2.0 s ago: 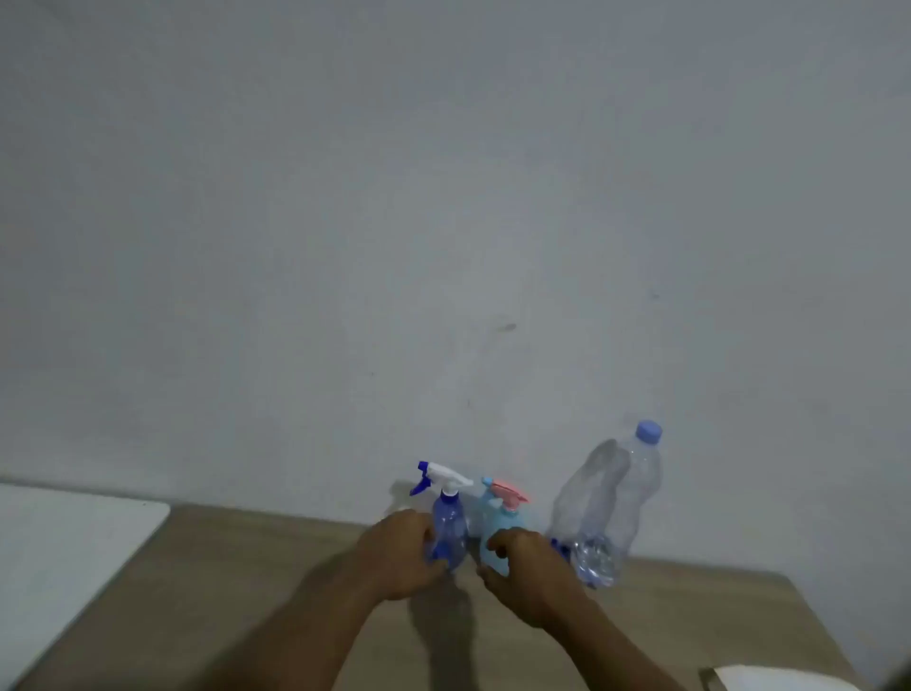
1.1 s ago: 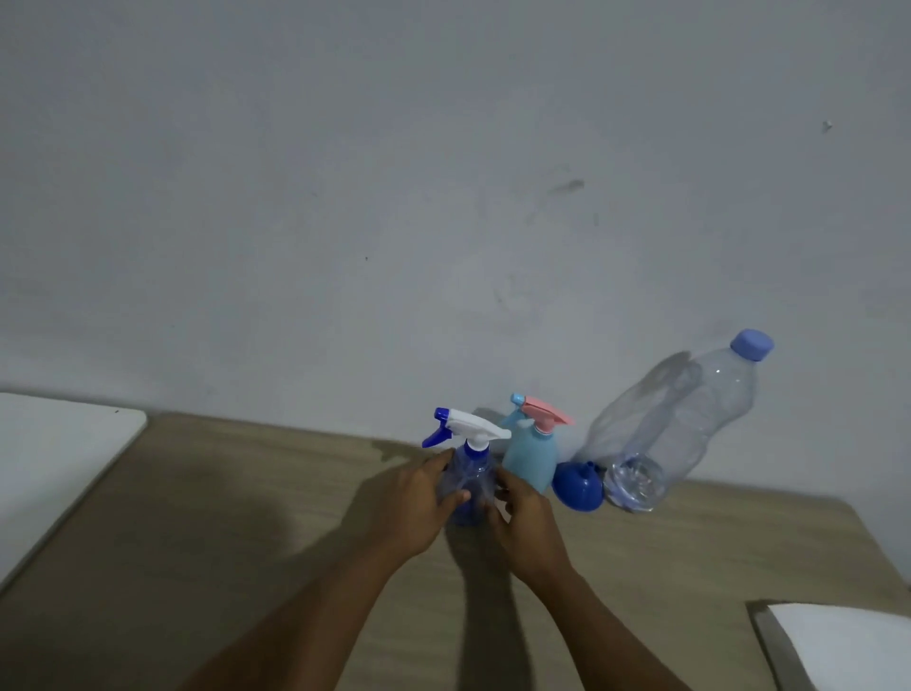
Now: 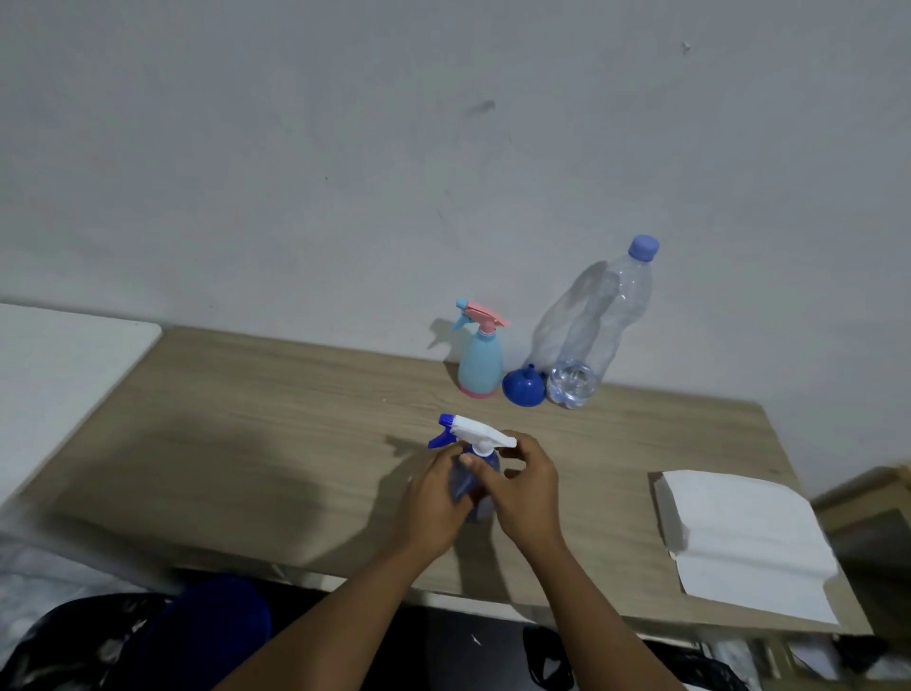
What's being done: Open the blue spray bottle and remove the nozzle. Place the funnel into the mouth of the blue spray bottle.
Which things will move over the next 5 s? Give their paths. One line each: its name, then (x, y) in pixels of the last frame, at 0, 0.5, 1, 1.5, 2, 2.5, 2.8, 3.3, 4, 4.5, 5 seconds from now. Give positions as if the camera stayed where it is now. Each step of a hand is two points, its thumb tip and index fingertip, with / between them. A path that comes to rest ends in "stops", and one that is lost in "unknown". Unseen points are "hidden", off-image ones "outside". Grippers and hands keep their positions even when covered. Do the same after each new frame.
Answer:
translucent blue spray bottle body: (474, 486) (475, 488) (476, 490) (471, 494) (457, 489) (455, 487) (455, 488) (456, 485) (457, 482) stops
white and blue spray nozzle: (473, 433) (474, 431) (470, 434) (471, 439) (465, 435) (465, 433) (466, 431) (604, 316) (513, 461) stops
left hand: (472, 491)/(472, 451) (469, 486)/(475, 446) (470, 490)/(471, 445) (463, 493)/(471, 460) (448, 478)/(465, 465) (451, 485)/(456, 454) (448, 484)/(455, 455) (466, 493)/(455, 446) (464, 491)/(457, 445) (461, 493)/(456, 444) (467, 488)/(454, 439)
right hand: (466, 457)/(489, 437) (473, 458)/(484, 427) (474, 460)/(519, 397) (463, 464)/(528, 398) (453, 462)/(518, 404) (449, 457)/(513, 406) (451, 454)/(503, 403) (579, 346)/(621, 329) (521, 474)/(540, 453) (531, 419)/(549, 415) (508, 392)/(531, 377)

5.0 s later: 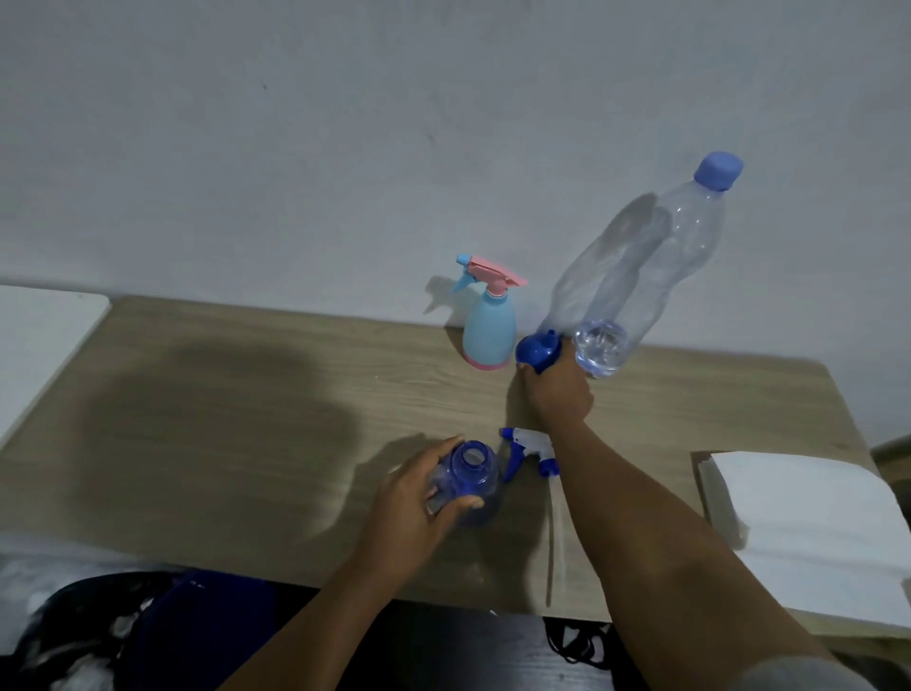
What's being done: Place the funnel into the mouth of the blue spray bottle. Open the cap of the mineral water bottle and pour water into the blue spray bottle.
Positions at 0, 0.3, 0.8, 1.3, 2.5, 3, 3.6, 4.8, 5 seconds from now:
blue plastic funnel: (538, 350) (539, 374) (563, 444) (532, 486) (471, 443) stops
large clear plastic water bottle: (655, 271) (655, 271) (655, 271) (655, 271) (655, 271) (655, 271) (650, 282) (699, 466) (692, 466)
small blue bottle cap: (719, 171) (719, 171) (719, 171) (719, 171) (719, 171) (719, 171) (727, 169) outside outside
left hand: (478, 497)/(460, 437) (474, 501)/(459, 442) (475, 499)/(464, 443) (456, 511)/(468, 450) (476, 516)/(452, 452) (543, 608)/(514, 575) (696, 265)/(631, 218) (811, 482)/(729, 372) (806, 478)/(722, 367)
right hand: (523, 364)/(551, 345) (518, 388)/(558, 365) (574, 442)/(564, 434) (496, 502)/(554, 425) (539, 468)/(579, 395) (628, 496)/(651, 453) (756, 239)/(739, 221) (846, 409)/(855, 365) (818, 378)/(838, 358)

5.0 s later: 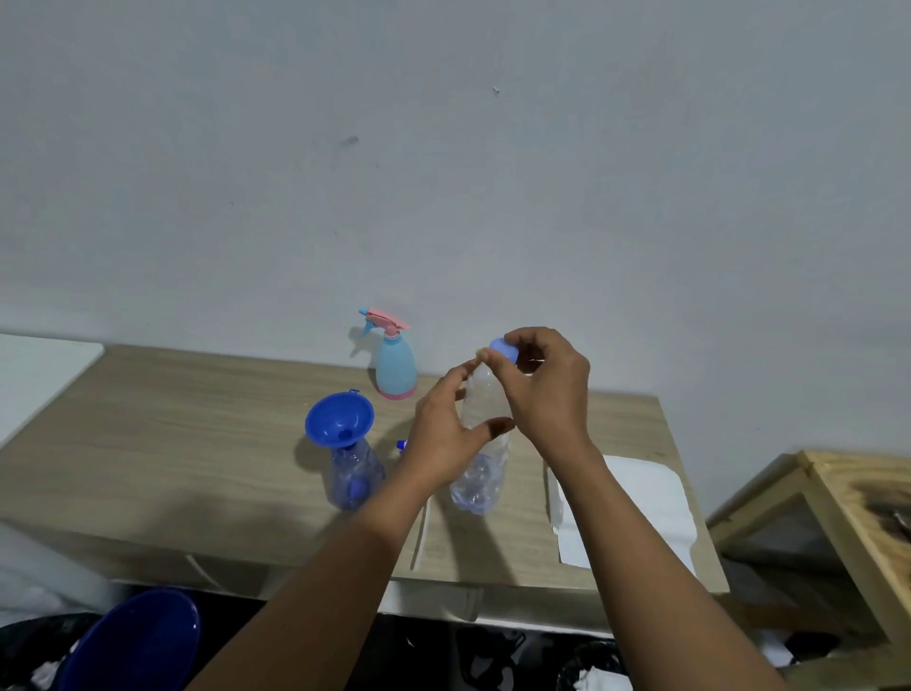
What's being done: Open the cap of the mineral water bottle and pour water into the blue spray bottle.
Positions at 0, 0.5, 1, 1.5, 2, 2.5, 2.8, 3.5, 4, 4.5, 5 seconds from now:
large clear plastic water bottle: (484, 433) (486, 435) (485, 435) (490, 431) (488, 429) (489, 431) (491, 421) (420, 477) (424, 476) (471, 463) (480, 461)
small blue bottle cap: (503, 352) (505, 354) (502, 352) (564, 392) (497, 532) stops
left hand: (514, 418)/(476, 358) (514, 423)/(478, 363) (513, 421)/(474, 361) (511, 425)/(476, 361) (510, 424)/(473, 359) (518, 417)/(479, 358) (459, 397)/(412, 342) (353, 451)/(333, 410) (341, 449)/(307, 410) (340, 442)/(318, 385) (342, 441)/(316, 379)
right hand: (486, 348)/(505, 340) (494, 354)/(510, 314) (498, 357)/(505, 315) (557, 392)/(552, 379) (499, 543)/(495, 541) (474, 436)/(518, 382) (473, 416)/(524, 366) (379, 469)/(411, 393) (371, 471)/(391, 391) (394, 460)/(397, 381) (401, 457)/(401, 381)

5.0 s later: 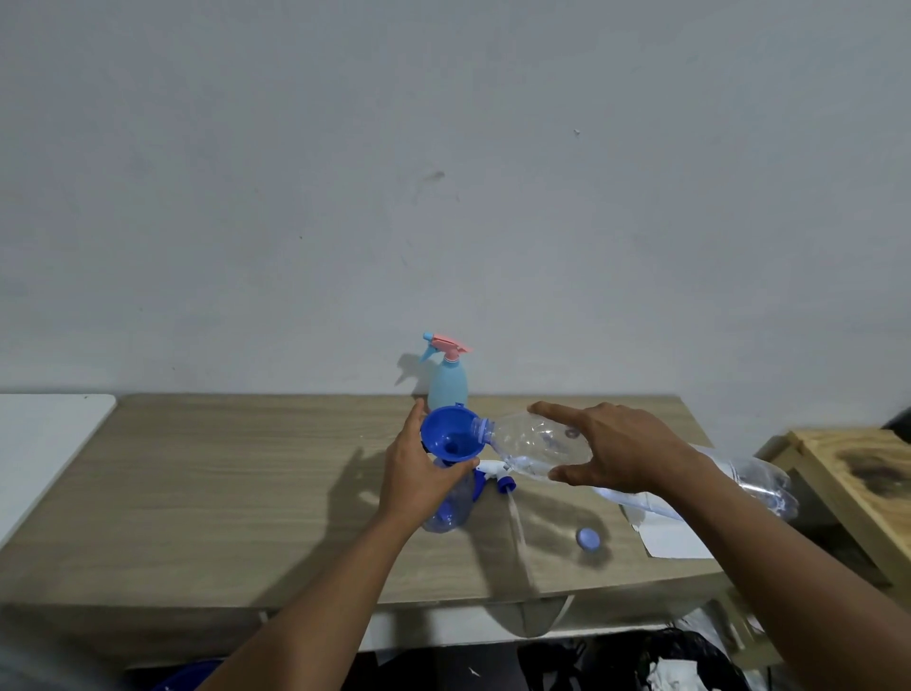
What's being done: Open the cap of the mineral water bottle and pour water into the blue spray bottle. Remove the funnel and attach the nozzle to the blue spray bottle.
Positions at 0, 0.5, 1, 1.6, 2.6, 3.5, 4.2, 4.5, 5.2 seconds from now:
white and blue spray nozzle: (492, 473) (492, 473) (492, 473) (492, 473) (492, 473) (492, 473) (492, 473) (487, 469) (484, 360)
blue plastic funnel: (453, 435) (455, 433) (457, 432) (461, 433) (462, 435) (521, 480) (479, 530) (475, 540) (475, 540)
large clear plastic water bottle: (626, 463) (638, 458) (615, 470) (609, 430) (591, 417) stops
left hand: (480, 461)/(436, 404) (484, 459)/(442, 401) (485, 461)/(440, 405) (484, 459)/(436, 399) (473, 471)/(419, 402) (454, 483)/(421, 430) (453, 482)/(417, 428) (452, 483)/(417, 430) (449, 488)/(423, 447)
right hand: (548, 469)/(531, 397) (557, 465)/(535, 397) (552, 474)/(544, 400) (594, 419)/(642, 380) (460, 454)/(493, 397) (493, 508)/(527, 460) (455, 552)/(479, 497) (509, 481)/(498, 477) (484, 377)/(505, 354)

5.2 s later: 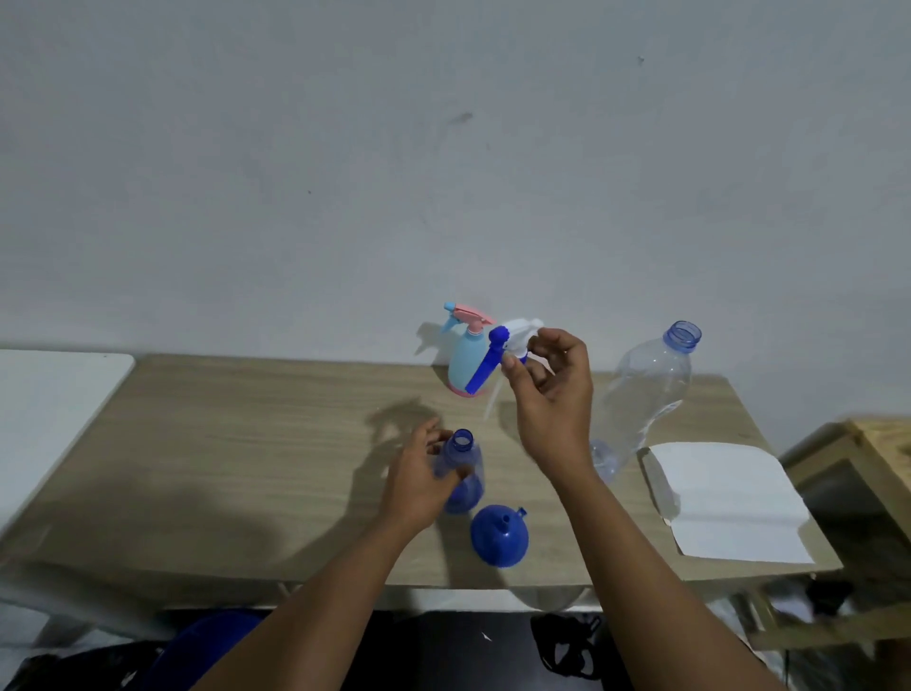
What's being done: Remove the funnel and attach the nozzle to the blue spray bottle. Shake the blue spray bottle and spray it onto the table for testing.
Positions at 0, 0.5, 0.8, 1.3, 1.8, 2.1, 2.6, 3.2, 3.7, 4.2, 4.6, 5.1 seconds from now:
translucent blue spray bottle body: (460, 473) (461, 471) (461, 473) (454, 480) (457, 481) (457, 480) (457, 480) (451, 480) (451, 478) (449, 476) (445, 484) (462, 492)
white and blue spray nozzle: (511, 342) (480, 333) (470, 370) (457, 426) (464, 415) (469, 416) (469, 414) (471, 419) (472, 418) (469, 415) (469, 425) (463, 391)
left hand: (467, 474)/(440, 427) (470, 466)/(440, 424) (472, 467)/(445, 427) (461, 461)/(443, 435) (454, 467)/(436, 432) (457, 467)/(437, 433) (463, 460)/(448, 428) (458, 475)/(455, 445) (462, 479)/(452, 447) (454, 470)/(450, 440) (463, 485)/(445, 448) (380, 530)/(317, 468)
right hand: (510, 362)/(536, 336) (482, 356)/(511, 329) (471, 389)/(506, 359) (453, 444)/(491, 416) (446, 453)/(472, 434) (451, 451)/(469, 434) (453, 444)/(465, 426) (450, 444)/(466, 430) (451, 439)/(463, 431) (446, 436)/(454, 428) (443, 446)/(475, 435) (453, 390)/(446, 405)

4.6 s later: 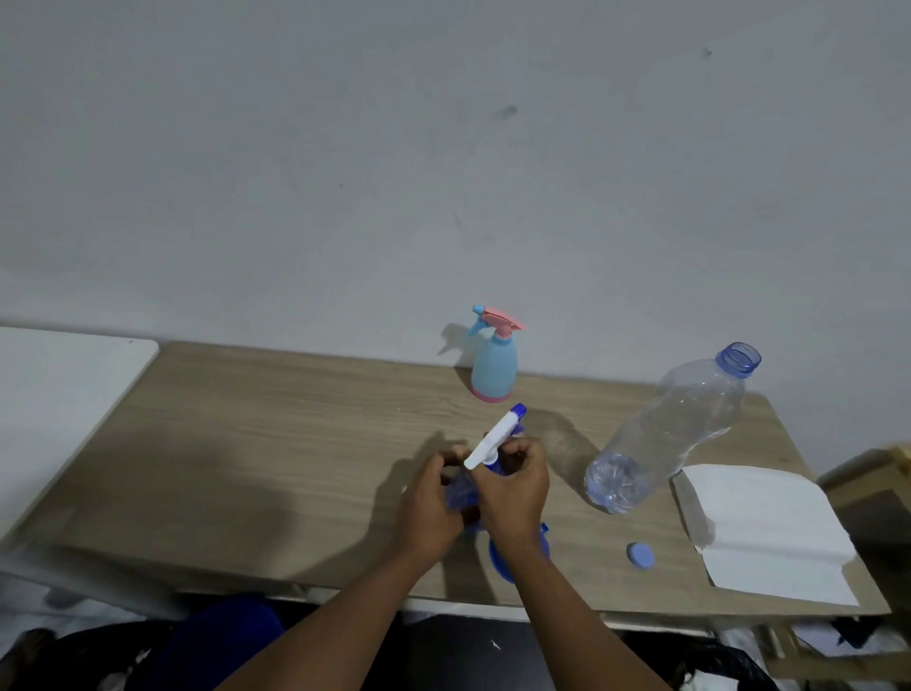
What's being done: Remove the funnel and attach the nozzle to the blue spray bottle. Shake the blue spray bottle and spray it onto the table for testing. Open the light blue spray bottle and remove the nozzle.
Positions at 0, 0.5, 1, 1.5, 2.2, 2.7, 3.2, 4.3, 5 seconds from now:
translucent blue spray bottle body: (464, 494) (482, 506) (510, 547) (513, 539) (429, 369) (419, 369) stops
white and blue spray nozzle: (494, 437) (490, 402) (428, 444) (450, 421) (419, 314) (408, 306) stops
light blue spray bottle with pink nozzle: (494, 360) (494, 360) (494, 360) (494, 360) (494, 360) (494, 360) (494, 360) (495, 365) (437, 487)
left hand: (485, 500)/(467, 460) (397, 540)/(334, 471) (382, 564)/(324, 484) (384, 563)/(324, 483) (385, 559)/(326, 481) (385, 560)/(325, 480) (385, 559)/(324, 481) (494, 379)/(479, 346) (451, 496)/(433, 457)
right hand: (466, 459)/(500, 449) (480, 402)/(472, 417) (416, 420)/(441, 478) (440, 425)/(457, 428) (434, 327)/(431, 314) (419, 323)/(425, 292) (457, 363)/(470, 343) (516, 383)/(508, 359) (460, 511)/(459, 479)

